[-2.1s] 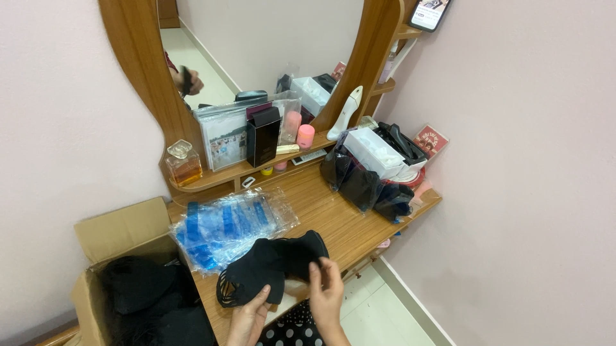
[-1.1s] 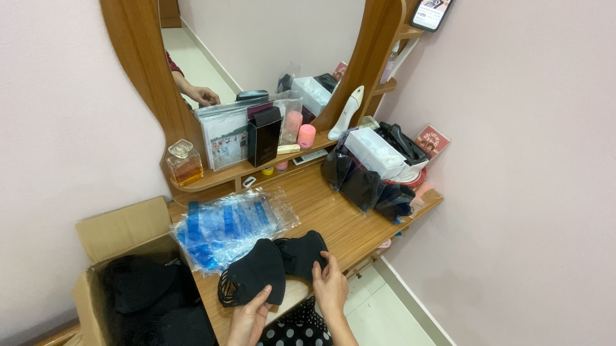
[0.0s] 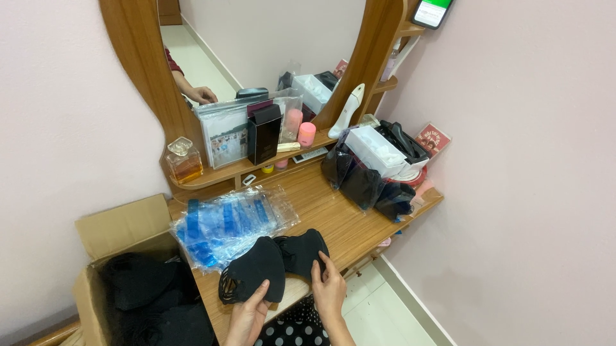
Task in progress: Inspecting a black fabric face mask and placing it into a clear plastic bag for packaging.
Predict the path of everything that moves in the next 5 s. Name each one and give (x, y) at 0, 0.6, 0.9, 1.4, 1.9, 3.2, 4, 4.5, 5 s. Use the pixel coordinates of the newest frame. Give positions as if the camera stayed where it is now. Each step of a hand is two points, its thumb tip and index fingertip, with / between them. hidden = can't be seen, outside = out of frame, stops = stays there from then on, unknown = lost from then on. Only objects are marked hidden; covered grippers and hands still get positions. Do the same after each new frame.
black fabric face mask: (259, 270) (262, 269) (261, 270) (260, 269) (260, 267) (265, 264) (304, 250) stops
left hand: (266, 282)/(257, 269) (270, 282)/(266, 272) (271, 284)/(268, 273) (269, 284)/(265, 270) (269, 284)/(266, 273) (273, 288)/(271, 277) (264, 283)/(260, 269) (269, 283)/(272, 271) (265, 278)/(265, 265)
right hand: (316, 263)/(319, 253) (307, 264)/(306, 255) (288, 263)/(283, 250) (280, 277)/(283, 274) (277, 283)/(277, 277) (286, 279)/(284, 277) (322, 255)/(325, 248) (319, 257)/(326, 245) (317, 258)/(323, 245)

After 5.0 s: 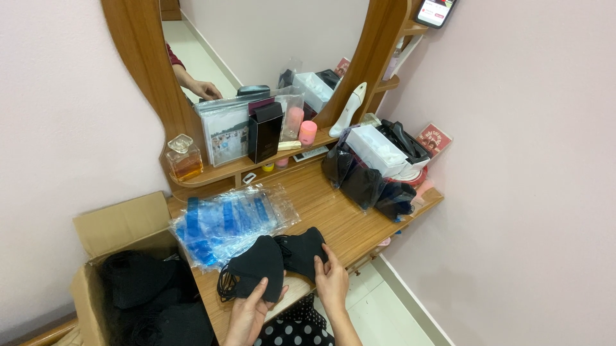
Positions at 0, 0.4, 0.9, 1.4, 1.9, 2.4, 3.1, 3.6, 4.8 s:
black fabric face mask: (258, 267) (258, 267) (260, 268) (259, 267) (259, 266) (259, 263) (279, 256) (303, 247) (302, 250)
left hand: (265, 278)/(265, 265) (264, 279)/(263, 264) (267, 280)/(263, 266) (269, 283)/(267, 272) (270, 281)/(266, 280) (269, 282)/(268, 278) (267, 283)/(275, 278) (264, 281)/(267, 267) (265, 278)/(265, 267)
right hand: (317, 258)/(322, 245) (317, 258)/(323, 245) (318, 257)/(319, 244) (284, 274)/(284, 254) (283, 283)/(284, 260) (276, 281)/(278, 278) (308, 267)/(305, 260) (320, 254)/(325, 243) (317, 256)/(318, 245)

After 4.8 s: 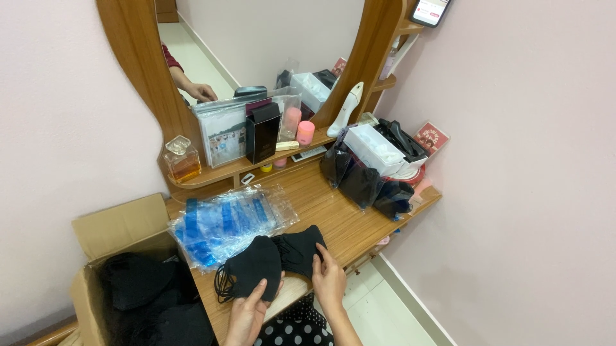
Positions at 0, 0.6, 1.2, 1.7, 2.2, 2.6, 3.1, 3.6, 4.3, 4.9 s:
black fabric face mask: (255, 267) (257, 268) (257, 267) (256, 266) (258, 264) (299, 245) (299, 248) (300, 250) (299, 250) (305, 248)
left hand: (264, 278)/(265, 268) (266, 282)/(257, 288) (268, 283)/(268, 280) (268, 283)/(267, 281) (268, 285)/(266, 276) (263, 280)/(262, 267) (264, 280)/(266, 267) stops
right hand: (316, 256)/(317, 245) (311, 261)/(311, 249) (283, 276)/(282, 258) (276, 282)/(276, 275) (287, 277)/(284, 272) (314, 253)/(313, 247) (314, 255)/(322, 239) (313, 259)/(321, 242) (313, 258)/(313, 245) (307, 265)/(306, 254)

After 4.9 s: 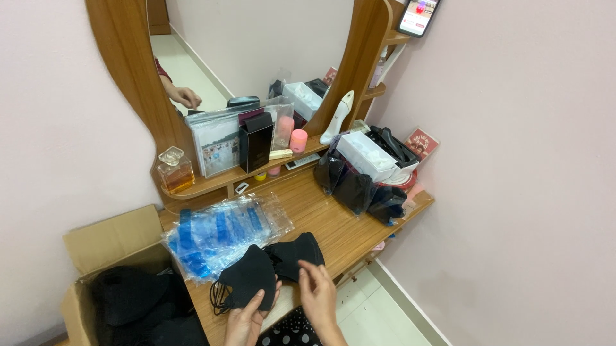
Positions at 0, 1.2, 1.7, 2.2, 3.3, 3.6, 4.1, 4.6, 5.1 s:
black fabric face mask: (250, 276) (250, 274) (251, 270) (294, 254) (295, 257) (295, 257) (295, 258) (300, 256) (300, 256)
right hand: (303, 273)/(301, 262) (270, 290)/(270, 285) (286, 281)/(281, 276) (313, 261)/(311, 254) (309, 268)/(313, 250) (308, 267)/(310, 252) (309, 267)/(310, 254) (297, 274)/(296, 261) (270, 292)/(268, 272)

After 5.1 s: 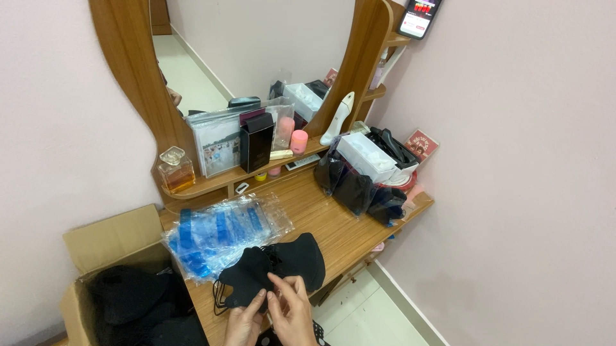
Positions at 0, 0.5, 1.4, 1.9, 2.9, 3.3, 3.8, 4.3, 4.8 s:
black fabric face mask: (247, 275) (249, 274) (285, 262) (299, 253) (304, 253) (296, 257) (295, 259) (295, 258) (300, 256)
left hand: (264, 292)/(262, 290) (262, 296)/(264, 290) (259, 290)/(264, 277) (257, 289)/(261, 278) (257, 292)/(264, 289) (253, 289)/(259, 282) (252, 287)/(262, 283) (255, 288)/(262, 281) (260, 290)/(259, 276)
right hand: (270, 292)/(268, 272) (267, 294)/(265, 290) (304, 269)/(304, 267) (317, 264)/(321, 256) (321, 262)/(326, 253) (316, 265)/(318, 257) (312, 269)/(315, 256) (311, 269)/(312, 257) (283, 283)/(280, 273)

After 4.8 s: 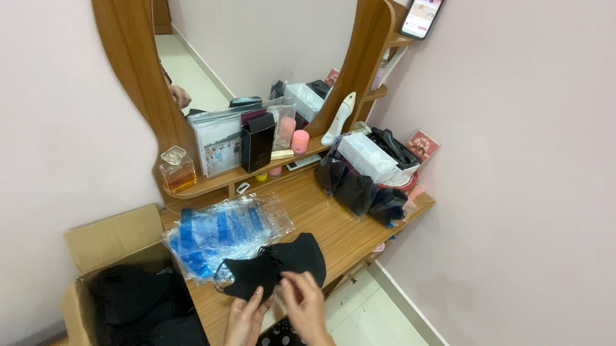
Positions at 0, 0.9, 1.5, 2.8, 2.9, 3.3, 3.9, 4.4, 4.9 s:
stack of black face masks: (250, 276) (293, 257) hidden hidden hidden hidden hidden hidden hidden
pile of black face masks: (299, 259) (299, 259) (299, 259) (294, 275) (294, 276) (296, 278) (280, 276) (277, 279) (283, 280)
left hand: (261, 290)/(260, 276) (259, 290)/(251, 270) (259, 290)/(250, 270) (265, 295)/(238, 278) (269, 296)/(247, 275) (289, 291)/(279, 250) (269, 298)/(282, 250) (258, 294)/(276, 255) (282, 305)/(283, 257)
right hand: (284, 283)/(281, 273) (311, 259)/(309, 257) (306, 266)/(322, 250) (306, 279)/(331, 265) (305, 281)/(332, 265) (298, 284)/(330, 259) (281, 288)/(298, 260) (282, 289)/(287, 271) (284, 289)/(291, 264)

